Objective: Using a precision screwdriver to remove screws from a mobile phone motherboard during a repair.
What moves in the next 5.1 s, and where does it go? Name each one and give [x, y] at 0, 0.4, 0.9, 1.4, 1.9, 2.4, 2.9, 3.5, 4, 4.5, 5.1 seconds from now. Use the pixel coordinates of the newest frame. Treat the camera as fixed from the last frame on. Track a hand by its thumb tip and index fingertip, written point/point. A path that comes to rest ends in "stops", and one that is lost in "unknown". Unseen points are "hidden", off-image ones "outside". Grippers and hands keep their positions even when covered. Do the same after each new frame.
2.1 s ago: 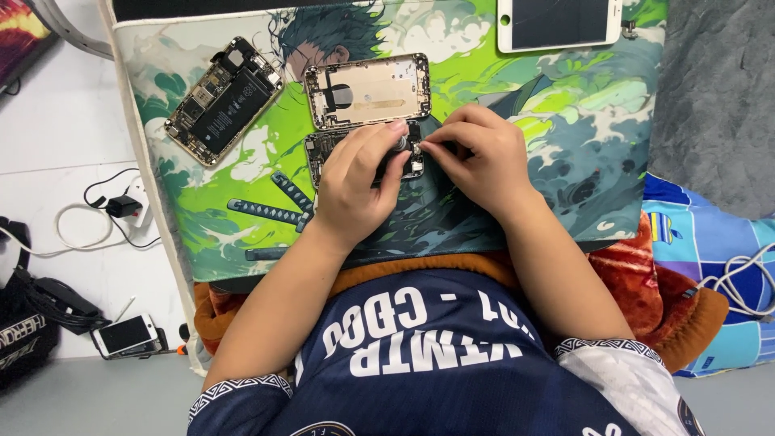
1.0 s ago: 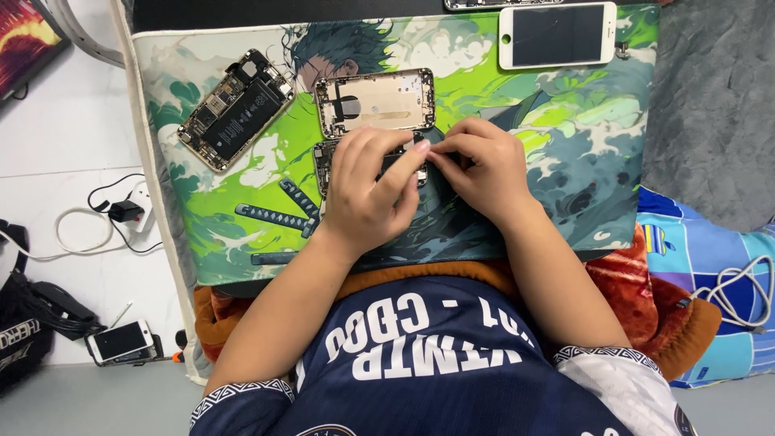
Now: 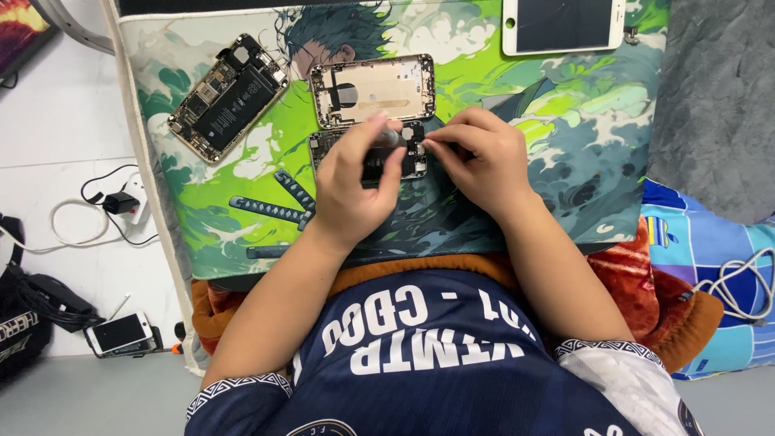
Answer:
grey precision screwdriver: [389, 138] [402, 141] [410, 147] [419, 153] [415, 151] [409, 140] [407, 143] [415, 154] [421, 163] [413, 154] [404, 143]
left hand: [399, 148]/[380, 110] [409, 150]/[407, 118] [414, 153]/[432, 132] [398, 173]/[447, 151] [405, 178]/[443, 146] [422, 163]/[434, 131] [412, 151]/[417, 120] [418, 154]/[429, 134] [408, 184]/[455, 164] [399, 185]/[440, 158] [406, 151]/[412, 123]

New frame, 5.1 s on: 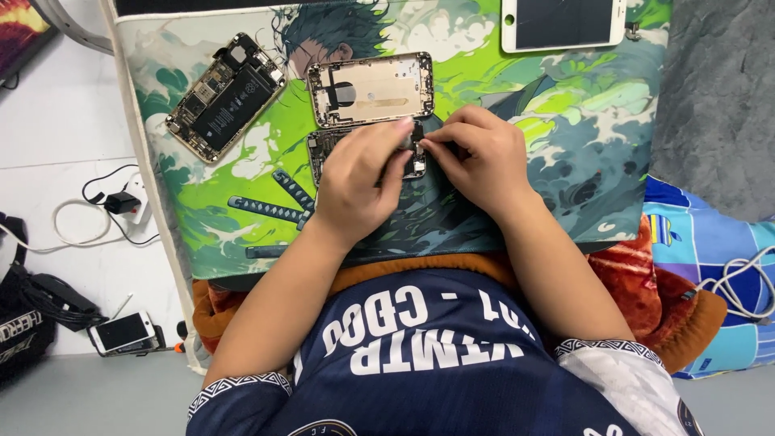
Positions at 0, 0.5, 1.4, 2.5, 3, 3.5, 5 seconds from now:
grey precision screwdriver: [403, 142] [385, 133] [383, 133] [403, 168] [412, 172] [429, 188] [415, 172]
left hand: [406, 150]/[412, 122] [397, 145]/[364, 105] [396, 147]/[357, 108] [411, 171]/[413, 147] [417, 172]/[426, 150] [419, 199]/[455, 189] [402, 195]/[434, 168]
right hand: [432, 140]/[434, 142] [426, 145]/[427, 149] [427, 143]/[426, 143] [442, 125]/[436, 127] [434, 134]/[435, 138] [433, 138]/[437, 141] [431, 139]/[434, 143]

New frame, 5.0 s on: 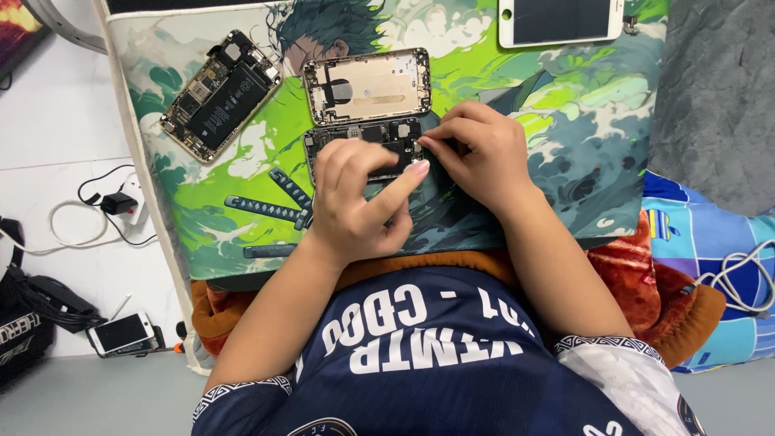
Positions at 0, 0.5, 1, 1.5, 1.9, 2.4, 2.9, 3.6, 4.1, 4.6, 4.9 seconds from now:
grey precision screwdriver: [412, 168] [389, 155] [408, 166] [415, 179] [407, 171] [398, 161] [406, 165] [415, 177] [386, 151] [406, 164] [404, 163]
left hand: [399, 193]/[431, 164] [398, 165]/[385, 132] [409, 171]/[416, 145] [405, 192]/[437, 180] [419, 180]/[431, 154] [405, 169]/[401, 139] [410, 172]/[414, 144] [403, 195]/[436, 176] [394, 165]/[377, 124] [409, 172]/[413, 142] [406, 171]/[411, 143]

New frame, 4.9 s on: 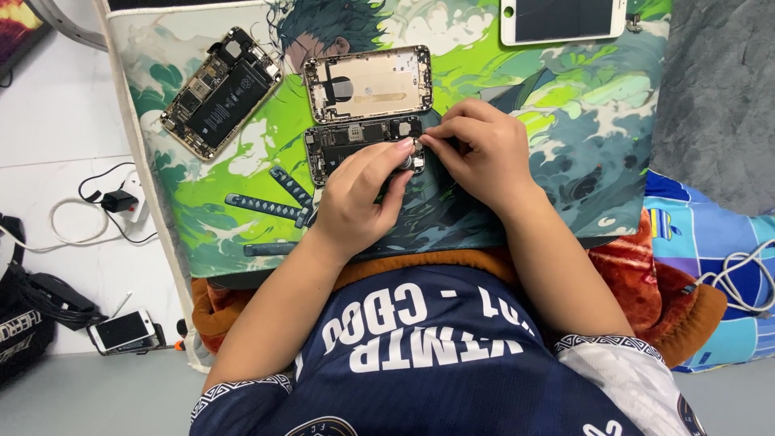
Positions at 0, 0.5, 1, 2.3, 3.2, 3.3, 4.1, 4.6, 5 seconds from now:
grey precision screwdriver: [404, 161] [407, 163] [409, 165] hidden [388, 156] [372, 148] [376, 145] [385, 151] [375, 151]
left hand: [406, 169]/[411, 141] [408, 169]/[414, 143] [409, 169]/[417, 145] [412, 178]/[433, 161] [397, 163]/[376, 131] [382, 155]/[349, 119] [391, 155]/[344, 122] [397, 158]/[360, 130] [389, 157]/[348, 130]
right hand: [429, 134]/[435, 136] [430, 133]/[435, 137] [430, 133]/[435, 137] [432, 134]/[437, 137] [429, 136]/[433, 141] [426, 145]/[430, 150] [417, 150]/[418, 152] [416, 151]/[418, 155] [421, 148]/[420, 152]

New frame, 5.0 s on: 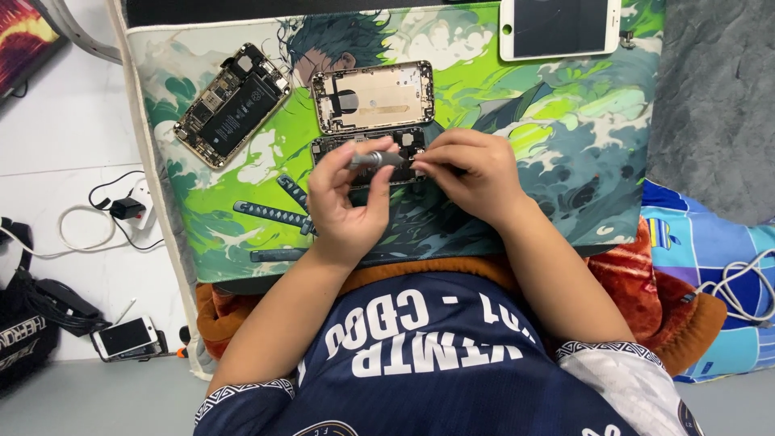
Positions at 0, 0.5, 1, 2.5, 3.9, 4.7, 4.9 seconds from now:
grey precision screwdriver: [378, 160] [401, 163] [407, 165] [381, 152] hidden [421, 182] [416, 174]
left hand: [391, 165]/[351, 140] [413, 168]/[405, 144] [414, 169]/[414, 147] [390, 164]/[353, 127] [420, 189]/[442, 184] [409, 205]/[446, 184] [410, 191]/[438, 170]
right hand: [422, 157]/[421, 161] [436, 132]/[435, 134] [433, 139]/[435, 141] [425, 156]/[426, 160] [434, 143]/[433, 145] stops

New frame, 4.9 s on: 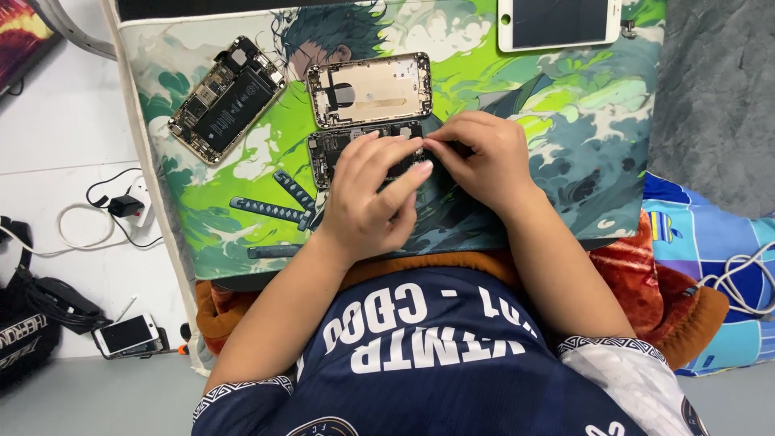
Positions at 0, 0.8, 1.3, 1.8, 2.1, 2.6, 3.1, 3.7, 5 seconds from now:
grey precision screwdriver: [414, 168] [369, 148] [333, 145] [280, 141] [295, 142] [301, 138] [292, 126] [342, 67] hidden
left hand: [409, 186]/[436, 165] [385, 159]/[336, 125] [351, 154]/[287, 132] [302, 147]/[212, 138] [322, 153]/[243, 134] [329, 150]/[252, 129] [320, 134]/[233, 112] [356, 86]/[328, 35] unknown
right hand: [431, 138]/[433, 142] [417, 155]/[419, 159] [425, 142]/[421, 146] [419, 128]/[423, 129] [370, 95]/[385, 95] [367, 98]/[380, 94] [390, 77]/[391, 82] [432, 42]/[430, 71] [417, 61]/[419, 69]

